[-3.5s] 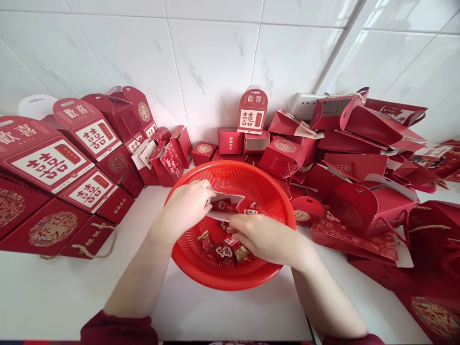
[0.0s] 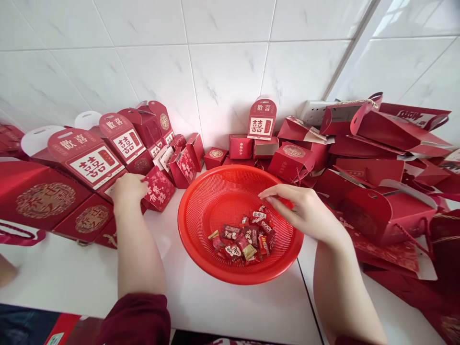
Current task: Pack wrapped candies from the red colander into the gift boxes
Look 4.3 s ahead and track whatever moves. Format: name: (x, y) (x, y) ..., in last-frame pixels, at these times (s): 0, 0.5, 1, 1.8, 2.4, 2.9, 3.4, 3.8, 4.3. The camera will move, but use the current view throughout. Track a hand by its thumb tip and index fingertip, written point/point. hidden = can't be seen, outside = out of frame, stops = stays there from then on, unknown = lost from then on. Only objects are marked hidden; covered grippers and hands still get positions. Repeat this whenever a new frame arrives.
small red gift box with pale pink top: (300, 132) (300, 132) (300, 132) (301, 127) (303, 78) (236, 183) (235, 194) (230, 203) (234, 195)
right hand: (271, 200)/(260, 200) (272, 197)/(262, 197) (276, 193)/(265, 192) (296, 140)/(300, 135) (319, 134)/(304, 120) (269, 187)/(257, 189) (268, 187)/(264, 186) (253, 203)/(250, 206) (258, 191)/(251, 189)

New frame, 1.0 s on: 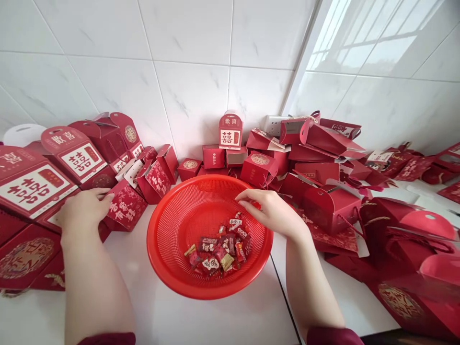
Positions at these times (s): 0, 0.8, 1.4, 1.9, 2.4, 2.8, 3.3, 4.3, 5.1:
small red gift box with pale pink top: (266, 142) (264, 140) (253, 105) (207, 196) (207, 207) (204, 217) (207, 208) (204, 228) (203, 232)
right hand: (245, 202)/(236, 203) (262, 151)/(265, 147) (273, 148)/(261, 137) (238, 197)/(228, 200) (238, 197)/(234, 196) (226, 213)/(223, 217) (229, 202)/(223, 200) (218, 216)/(213, 219) (215, 236)/(214, 231)

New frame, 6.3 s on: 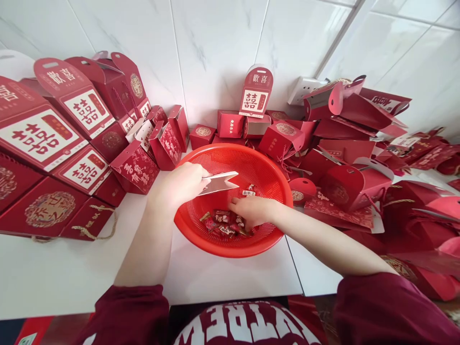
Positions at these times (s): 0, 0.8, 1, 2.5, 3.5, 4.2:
small red gift box with pale pink top: (216, 184) (230, 187) (227, 182) (231, 183) (232, 191) (223, 175)
pink and red wrapped candy: hidden (241, 209) (252, 199) (243, 182) hidden hidden
left hand: (208, 182)/(207, 190) (217, 183)/(218, 193) (211, 180)/(211, 190) (226, 179)/(226, 181) (218, 201)/(241, 188) (213, 170)/(231, 153)
right hand: (250, 230)/(233, 214) (252, 203)/(234, 198) (258, 196)/(250, 192) (248, 181)/(250, 181) (253, 192)/(242, 193) (273, 173)/(266, 174)

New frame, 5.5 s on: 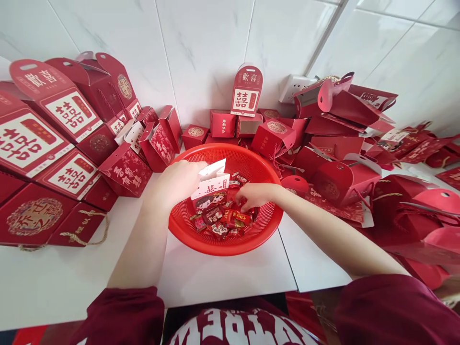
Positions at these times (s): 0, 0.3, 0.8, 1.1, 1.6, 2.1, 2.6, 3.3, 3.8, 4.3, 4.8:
small red gift box with pale pink top: (211, 189) (211, 188) (215, 184) (216, 187) (215, 191) (214, 174) (214, 179) (213, 183) (219, 187) stops
red and gold wrapped candy: hidden (240, 202) (237, 197) (235, 194) (229, 186) (231, 171) (230, 171) (236, 172) hidden hidden hidden
left hand: (199, 175)/(203, 177) (202, 175)/(202, 182) (208, 172)/(208, 180) (208, 173)/(203, 183) (213, 185)/(193, 197) (231, 178)/(215, 189) (224, 159)/(221, 181) (217, 166)/(216, 174) (217, 185)/(209, 198) (215, 199)/(223, 187) (214, 191)/(220, 186)
right hand: (243, 210)/(243, 209) (238, 197)/(241, 204) unknown

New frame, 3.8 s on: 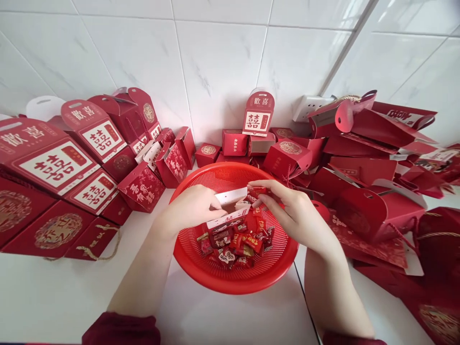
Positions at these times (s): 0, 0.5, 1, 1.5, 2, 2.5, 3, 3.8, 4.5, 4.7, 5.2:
small red gift box with pale pink top: (227, 213) (228, 212) (228, 211) (229, 201) (235, 205) (236, 212) (237, 210) (237, 213) (232, 203) (235, 204) (230, 205)
bright red wrapped candy: hidden hidden hidden hidden (243, 245) (271, 202) (251, 201) (260, 203) hidden hidden hidden
left hand: (226, 209)/(218, 222) (223, 224)/(233, 211) (222, 216)/(230, 210) (218, 204)/(240, 185) (225, 215)/(250, 192) (228, 220)/(253, 194) (230, 219)/(238, 211) (230, 220)/(254, 198) (232, 207)/(245, 189) (230, 210)/(233, 179) (221, 191)/(230, 190)
right hand: (263, 197)/(252, 187) (244, 215)/(230, 207) (256, 225)/(253, 220) (255, 248)/(243, 235) (245, 244)/(241, 252) (271, 213)/(261, 196) (254, 198)/(245, 197) (272, 209)/(274, 208) (246, 211)/(240, 181) (250, 202)/(240, 177) (253, 199)/(245, 192)

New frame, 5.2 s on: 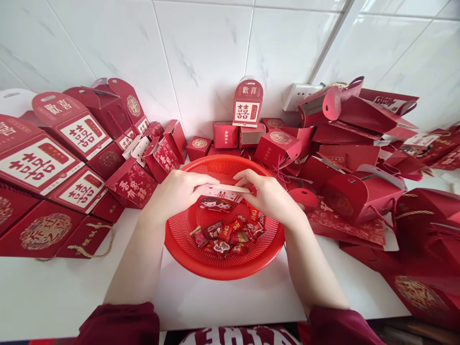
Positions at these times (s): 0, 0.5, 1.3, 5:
small red gift box with pale pink top: (219, 197) (228, 199) (227, 199) (148, 176)
left hand: (209, 184)/(220, 183) (219, 193)/(219, 196) (213, 191)/(217, 198) (204, 181)/(207, 172)

